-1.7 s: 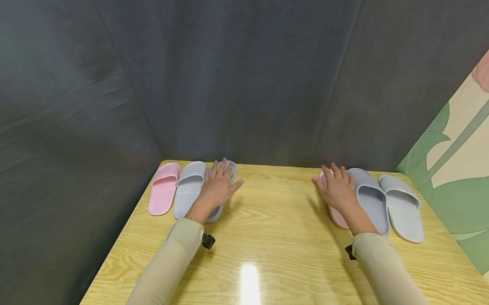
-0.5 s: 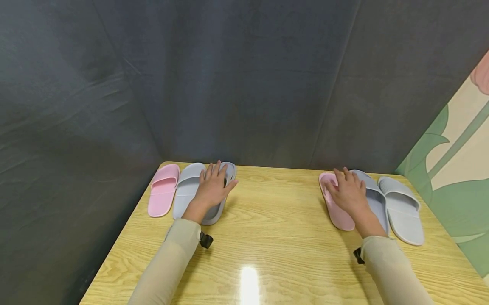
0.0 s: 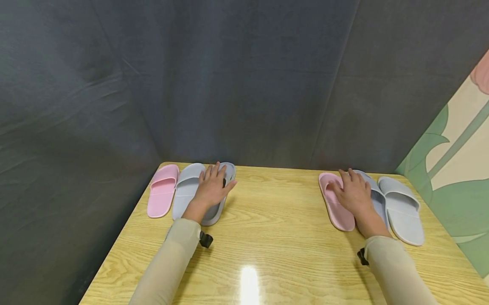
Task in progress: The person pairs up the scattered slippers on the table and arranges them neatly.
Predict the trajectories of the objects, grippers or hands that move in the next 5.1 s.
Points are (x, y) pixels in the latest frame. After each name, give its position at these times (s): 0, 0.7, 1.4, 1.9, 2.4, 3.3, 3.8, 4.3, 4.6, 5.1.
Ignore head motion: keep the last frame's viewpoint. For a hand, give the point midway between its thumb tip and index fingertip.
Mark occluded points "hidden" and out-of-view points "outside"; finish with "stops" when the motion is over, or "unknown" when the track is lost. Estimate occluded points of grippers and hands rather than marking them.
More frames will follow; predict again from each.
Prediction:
right hand: (341, 176) (350, 178) (358, 180) (361, 182) (363, 184) (362, 184) (362, 184) (363, 184) (365, 183) (366, 180)

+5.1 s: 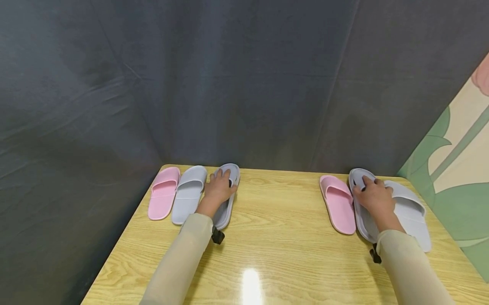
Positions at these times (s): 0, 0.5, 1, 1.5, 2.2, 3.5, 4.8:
blue-gray slipper: (225, 197) (227, 196) (229, 195) (231, 195) (236, 197) (245, 198) (254, 198)
blue-gray slipper: (368, 206) (367, 203) (360, 202) (353, 202) (345, 201) (327, 201) (313, 198)
left hand: (238, 177) (240, 176) (242, 176) (245, 175) (249, 176) (257, 177) (267, 176)
right hand: (367, 182) (365, 180) (359, 179) (351, 178) (343, 177) (325, 176) (311, 174)

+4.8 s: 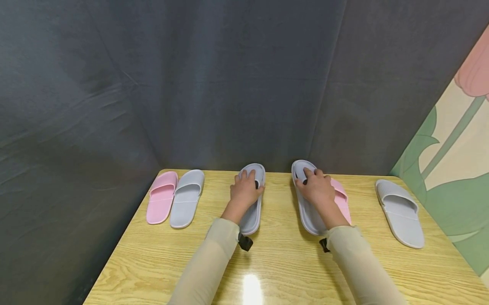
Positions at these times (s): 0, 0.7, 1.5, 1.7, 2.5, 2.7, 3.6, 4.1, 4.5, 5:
blue-gray slipper: (251, 199) (256, 199) (260, 200) (260, 200) stops
blue-gray slipper: (309, 197) (304, 199) (298, 199) (297, 199) (292, 200) stops
left hand: (264, 178) (268, 178) (272, 179) stops
right hand: (307, 174) (302, 175) (297, 176) (296, 177) (292, 177) (291, 178) (289, 178) (289, 180) stops

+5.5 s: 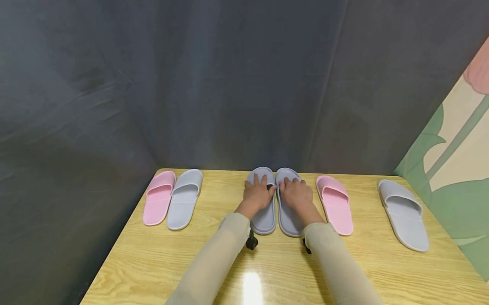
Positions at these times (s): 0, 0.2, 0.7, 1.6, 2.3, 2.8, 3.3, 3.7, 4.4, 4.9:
left hand: (275, 180) (275, 180) (272, 177) (262, 178) (250, 177) unknown
right hand: (289, 181) (289, 180) (290, 177) (305, 175) (318, 176) (328, 177) (336, 179) (343, 181) (357, 183) (367, 185)

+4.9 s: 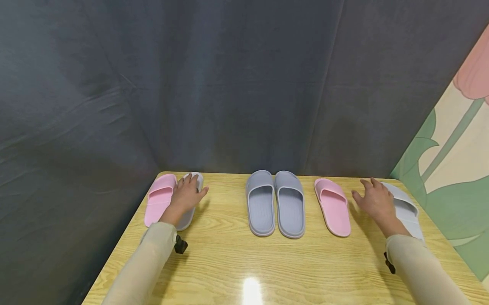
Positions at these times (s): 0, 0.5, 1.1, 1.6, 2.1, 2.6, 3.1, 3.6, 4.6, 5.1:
right hand: (364, 187) (371, 188) (379, 188) (385, 187) (390, 189) stops

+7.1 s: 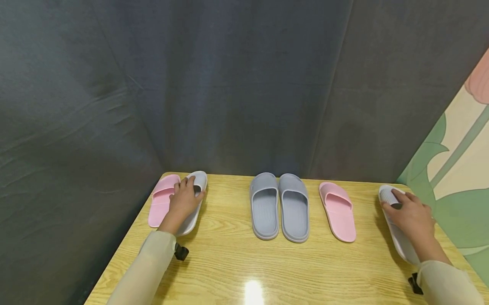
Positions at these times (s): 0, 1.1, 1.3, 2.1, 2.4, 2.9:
light gray slipper: (403, 225) (392, 224) (389, 224) (382, 225) (378, 226) (371, 227)
right hand: (396, 195) (383, 193) (381, 193) (373, 194) (370, 194) (365, 197)

